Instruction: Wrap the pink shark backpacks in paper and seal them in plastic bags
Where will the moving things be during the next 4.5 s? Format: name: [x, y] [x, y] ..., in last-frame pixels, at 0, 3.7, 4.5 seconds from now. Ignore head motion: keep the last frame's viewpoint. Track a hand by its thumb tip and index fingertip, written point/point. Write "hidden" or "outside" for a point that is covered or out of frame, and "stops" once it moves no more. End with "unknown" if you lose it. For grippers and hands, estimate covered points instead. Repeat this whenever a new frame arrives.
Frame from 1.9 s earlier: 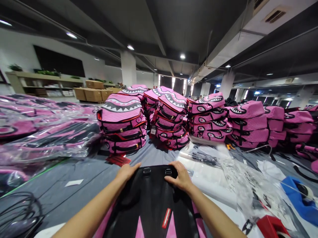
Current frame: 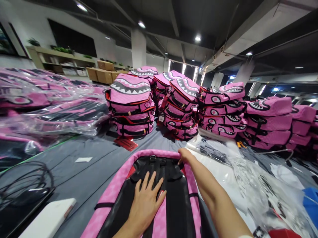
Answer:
pink and black shark backpack: [152, 198] [160, 190] [160, 190]
clear plastic bag: hidden [212, 155] [173, 218]
right hand: [179, 165]/[179, 157] [208, 143]/[211, 149] [183, 183]/[185, 195]

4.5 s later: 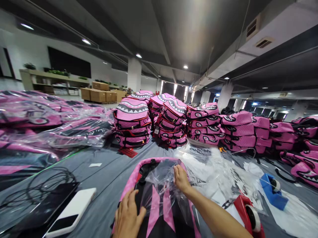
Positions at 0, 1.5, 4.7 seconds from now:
clear plastic bag: [166, 185] [171, 138] [153, 197]
left hand: [145, 203]/[145, 196] [149, 145]/[147, 144] outside/[166, 232]
right hand: [172, 165]/[174, 174] [198, 150]/[201, 151] [190, 236]/[189, 222]

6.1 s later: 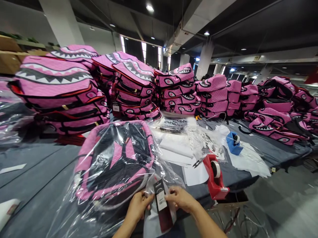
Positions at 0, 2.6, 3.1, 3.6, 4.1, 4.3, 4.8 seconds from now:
clear plastic bag: [113, 178] [122, 183] [124, 184] [124, 186] [128, 182] [119, 184] [121, 172]
left hand: [157, 191]/[151, 199] [150, 216]/[163, 206] unknown
right hand: [164, 196]/[166, 198] [186, 190]/[188, 194] [186, 195]/[190, 194] [173, 176]/[178, 185] [178, 176]/[181, 181] [178, 176]/[180, 173] [178, 173]/[181, 175]

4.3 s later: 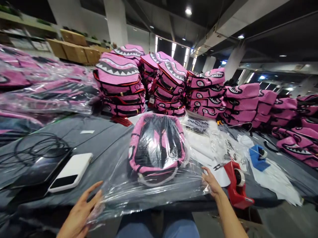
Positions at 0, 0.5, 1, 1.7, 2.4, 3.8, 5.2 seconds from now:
clear plastic bag: [155, 164] [157, 155] [156, 154] [157, 154] [157, 152] [155, 152] [158, 154]
left hand: [104, 190]/[102, 184] [107, 192]/[108, 190] [103, 181]/[104, 193] [153, 175]/[152, 177] [158, 167]/[150, 174] [159, 166]/[151, 173] [139, 170]/[137, 173]
right hand: [200, 173]/[201, 171] [201, 171]/[203, 173] [198, 165]/[198, 167] [200, 165]/[199, 168] [222, 175]/[222, 176] [171, 173]/[177, 173] [214, 175]/[215, 174]

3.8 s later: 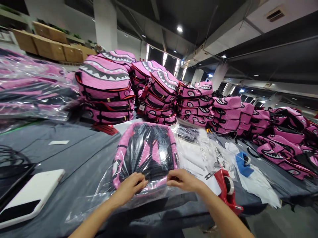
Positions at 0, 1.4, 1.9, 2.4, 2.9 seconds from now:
left hand: [149, 180]/[141, 188] [126, 186]/[123, 191] [126, 185]/[123, 191] [126, 185]/[122, 191] [125, 184]/[124, 190]
right hand: [164, 187]/[170, 187] [207, 184]/[207, 184] unknown

